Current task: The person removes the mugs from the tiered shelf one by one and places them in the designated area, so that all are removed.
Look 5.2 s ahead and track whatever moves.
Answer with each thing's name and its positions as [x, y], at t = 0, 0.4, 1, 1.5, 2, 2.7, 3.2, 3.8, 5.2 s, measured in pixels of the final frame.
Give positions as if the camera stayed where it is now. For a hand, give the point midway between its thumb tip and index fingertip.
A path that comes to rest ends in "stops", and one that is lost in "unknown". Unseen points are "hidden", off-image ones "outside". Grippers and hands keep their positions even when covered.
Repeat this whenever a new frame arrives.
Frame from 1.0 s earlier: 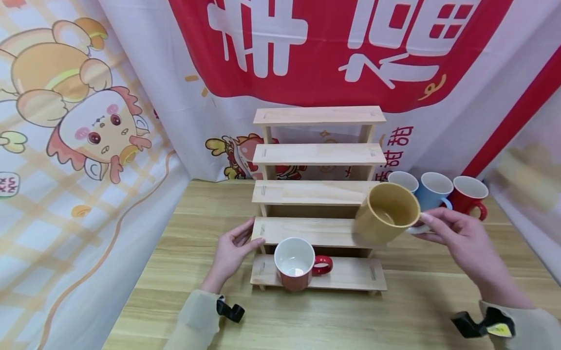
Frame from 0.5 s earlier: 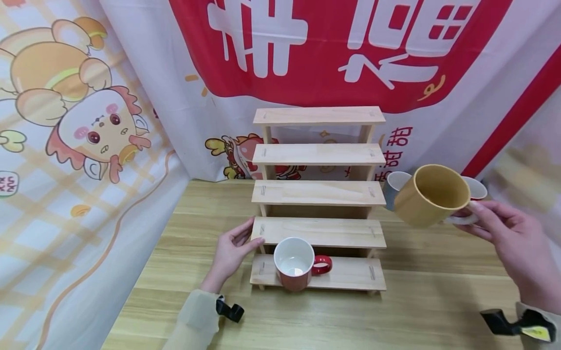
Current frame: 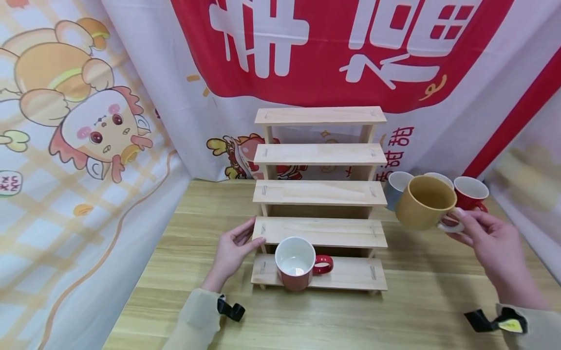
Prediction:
yellow mug with white handle: [426, 202] [411, 218] [407, 222] stops
right hand: [448, 212] [427, 224] [419, 231] [415, 235] [410, 238] [425, 215] [373, 222] [325, 259] [316, 258]

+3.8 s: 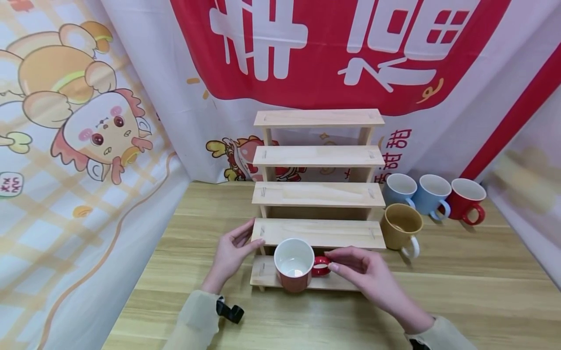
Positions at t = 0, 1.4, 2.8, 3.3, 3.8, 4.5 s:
red mug with white interior: [295, 265] [296, 265] [307, 260] [353, 226] [425, 196] [458, 207]
right hand: [323, 260] [315, 259] [329, 257] [380, 230] [455, 207] [480, 216]

